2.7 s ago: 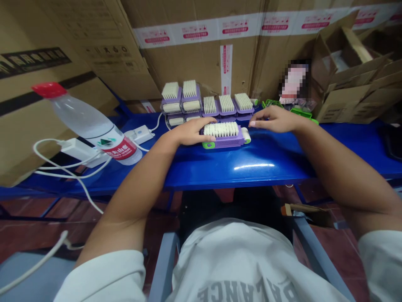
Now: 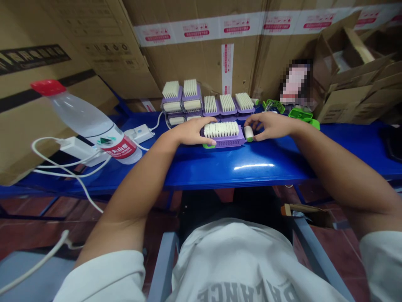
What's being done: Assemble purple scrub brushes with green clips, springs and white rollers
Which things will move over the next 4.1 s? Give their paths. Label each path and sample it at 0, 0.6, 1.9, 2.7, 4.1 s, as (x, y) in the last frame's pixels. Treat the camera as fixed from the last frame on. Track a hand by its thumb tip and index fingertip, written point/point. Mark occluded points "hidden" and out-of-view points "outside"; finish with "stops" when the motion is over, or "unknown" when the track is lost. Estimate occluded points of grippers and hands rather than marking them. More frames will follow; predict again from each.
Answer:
white roller with green end: (249, 133) (247, 135) (265, 134) (265, 134) (246, 135)
left hand: (216, 145)/(218, 122) (216, 148)/(219, 121) (215, 145)/(218, 117) (215, 145)/(217, 118) (215, 148)/(215, 132)
right hand: (251, 141)/(243, 130) (246, 134)/(245, 128) (269, 111)/(282, 125) (257, 119)/(274, 127) (244, 146)/(242, 137)

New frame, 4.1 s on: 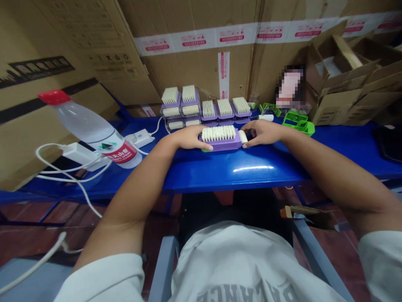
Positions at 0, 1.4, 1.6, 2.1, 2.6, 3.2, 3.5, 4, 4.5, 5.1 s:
white roller with green end: (243, 138) (245, 130) (245, 130) (248, 129) (246, 130) (245, 132) (245, 133) (245, 137) stops
left hand: (213, 151)/(213, 135) (213, 153)/(216, 121) (213, 132)/(216, 123) (214, 144)/(215, 122) (214, 148)/(213, 124) (214, 146)/(214, 125) (214, 143)/(214, 125) (214, 136)/(207, 138) (214, 138)/(212, 135) (214, 138)/(211, 135)
right hand: (242, 149)/(240, 139) (240, 140)/(238, 128) (241, 141)/(240, 127) (245, 138)/(242, 126) (242, 138)/(241, 127) (238, 137)/(235, 131) (239, 140)/(234, 133) (240, 143)/(242, 138) (242, 134)/(239, 134) (242, 138)/(239, 132)

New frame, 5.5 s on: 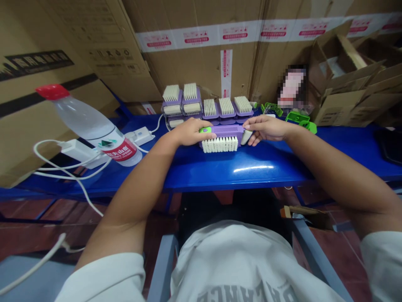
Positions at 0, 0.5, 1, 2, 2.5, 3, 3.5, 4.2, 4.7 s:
right hand: (240, 131)/(243, 130) (242, 131)/(244, 131) (240, 133)/(240, 130) (240, 131)/(240, 131) (239, 130)/(240, 131) (248, 138)/(245, 130) stops

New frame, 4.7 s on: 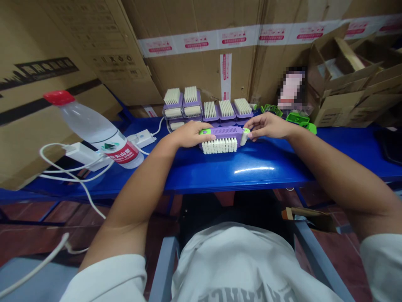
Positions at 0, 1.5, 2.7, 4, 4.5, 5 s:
right hand: (246, 139)/(243, 133) (245, 139)/(242, 132) (241, 128)/(244, 133) (242, 128)/(243, 136) (243, 130)/(245, 136) (245, 130)/(245, 135)

